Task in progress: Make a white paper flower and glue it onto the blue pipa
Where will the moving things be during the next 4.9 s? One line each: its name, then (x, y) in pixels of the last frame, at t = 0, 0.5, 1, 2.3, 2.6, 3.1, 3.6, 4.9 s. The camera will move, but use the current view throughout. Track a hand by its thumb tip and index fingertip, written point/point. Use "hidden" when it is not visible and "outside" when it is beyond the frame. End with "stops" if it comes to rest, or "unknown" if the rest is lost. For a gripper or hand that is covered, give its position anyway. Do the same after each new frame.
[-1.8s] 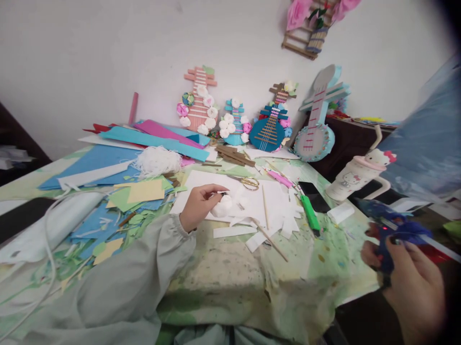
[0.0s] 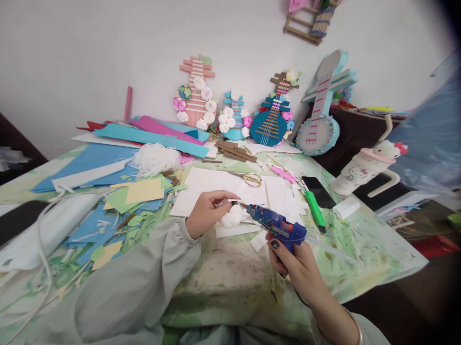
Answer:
blue hot glue gun: (279, 226) (281, 234) (277, 235) (369, 235) stops
left hand: (230, 204)/(239, 201) (230, 203)/(237, 200) (230, 204)/(239, 201) (230, 205)/(238, 201) (229, 205)/(236, 202) (234, 205)/(239, 204) (232, 205)/(239, 204) (235, 212)/(242, 211)
right hand: (273, 239)/(268, 247) (274, 248)/(267, 253) (271, 249)/(264, 254) (362, 240)/(367, 242) (330, 226)/(330, 216) (244, 209)/(241, 206) (246, 213)/(239, 211) (244, 211)/(242, 210)

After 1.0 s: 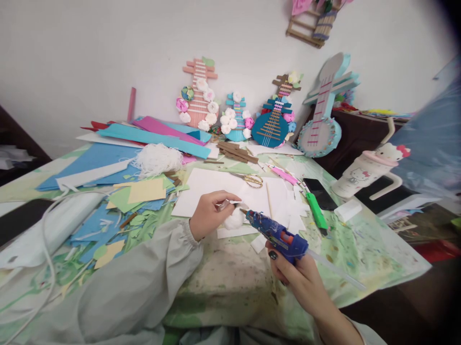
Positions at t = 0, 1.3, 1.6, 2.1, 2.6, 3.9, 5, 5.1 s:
blue hot glue gun: (279, 237) (371, 238) stops
left hand: (232, 205)/(240, 202) (232, 206)/(240, 202) (231, 206)/(238, 203) (236, 206)/(241, 205) (234, 206)/(241, 205) (236, 213)/(244, 212) (244, 228)/(248, 202) (245, 226)/(248, 203)
right hand: (272, 250)/(266, 255) (364, 243)/(369, 245) (332, 229)/(332, 218) (246, 210)/(242, 207) (248, 214)/(241, 212) (246, 212)/(244, 211) (254, 212)/(251, 208) (254, 212)/(251, 209)

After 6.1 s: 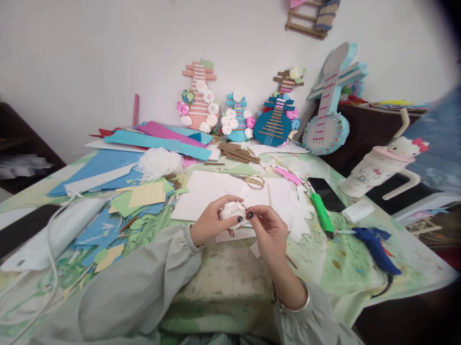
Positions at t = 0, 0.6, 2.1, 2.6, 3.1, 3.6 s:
left hand: (245, 219)/(245, 203) (244, 215)/(243, 204) (244, 236)/(246, 201) (235, 205)/(238, 194) (215, 188)/(210, 185) (217, 189)/(214, 189)
right hand: (252, 214)/(250, 212) (248, 216)/(247, 213) (251, 216)/(247, 213) (267, 208)/(263, 202) (263, 205)/(265, 208) (274, 205)/(269, 206)

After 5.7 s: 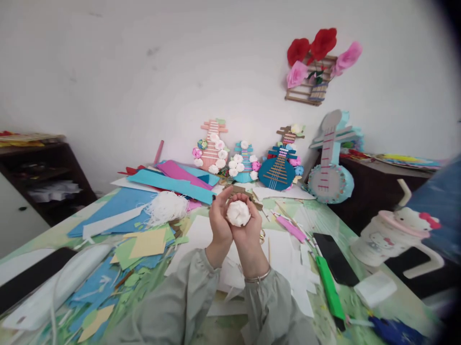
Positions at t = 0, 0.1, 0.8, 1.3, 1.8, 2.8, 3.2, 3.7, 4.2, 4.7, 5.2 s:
white paper flower: (238, 213) (235, 215) (239, 213) (257, 209) (255, 209) (255, 210) (244, 211) (236, 214) (227, 209) stops
left hand: (219, 195)/(232, 189) (218, 192)/(235, 187) (216, 189)/(230, 187) (242, 198)/(242, 196) (242, 203)/(240, 204) (186, 182)/(174, 178) (227, 196)/(246, 197) (233, 200)/(239, 199) (225, 194)/(230, 194) stops
right hand: (245, 199)/(243, 199) (244, 198)/(242, 197) (245, 200)/(243, 197) (268, 198)/(263, 190) (263, 199)/(260, 193) (265, 202)/(265, 200) (252, 201)/(252, 203) (248, 195)/(245, 199) (242, 199)/(241, 197) (244, 200)/(240, 203) (261, 194)/(261, 196)

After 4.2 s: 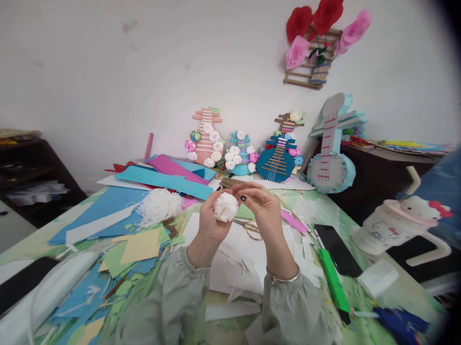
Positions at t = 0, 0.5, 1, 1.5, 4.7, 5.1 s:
white paper flower: (225, 207) (228, 208) (225, 207) (222, 209) (188, 185) (189, 178)
dark blue paper pipa: (276, 161) (276, 161) (276, 161) (276, 161) (275, 161) (266, 167)
left hand: (223, 190)/(228, 190) (225, 192)/(229, 192) (225, 191)/(229, 192) (225, 193)/(229, 193) (193, 188)/(187, 173) (195, 182)/(191, 168)
right hand: (241, 195)/(240, 193) (243, 196)/(240, 200) (262, 189)/(262, 191) (248, 198)/(249, 198) (282, 169)/(283, 170) (278, 186)/(276, 186)

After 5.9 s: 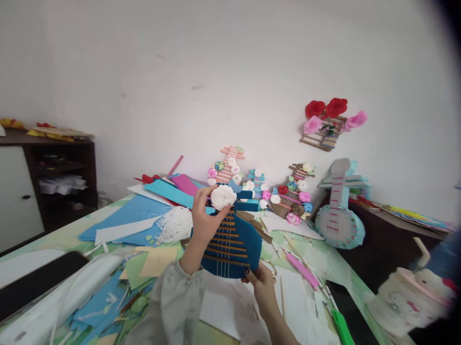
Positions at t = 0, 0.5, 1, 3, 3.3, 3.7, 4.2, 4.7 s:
white paper flower: (223, 196) (223, 200) (226, 202) (239, 256) (244, 267) (245, 270) (247, 275) (247, 273)
blue hot glue gun: hidden hidden hidden hidden hidden (285, 305) (290, 299) (297, 301)
dark blue paper pipa: (230, 240) (228, 244) (228, 246) (219, 283) stops
left hand: (228, 203)/(219, 188) (228, 206)/(221, 191) (228, 209)/(223, 192) (235, 242)/(250, 249) (241, 246)/(258, 254) (245, 250)/(259, 263) (248, 254)/(250, 271) (245, 253)/(251, 266)

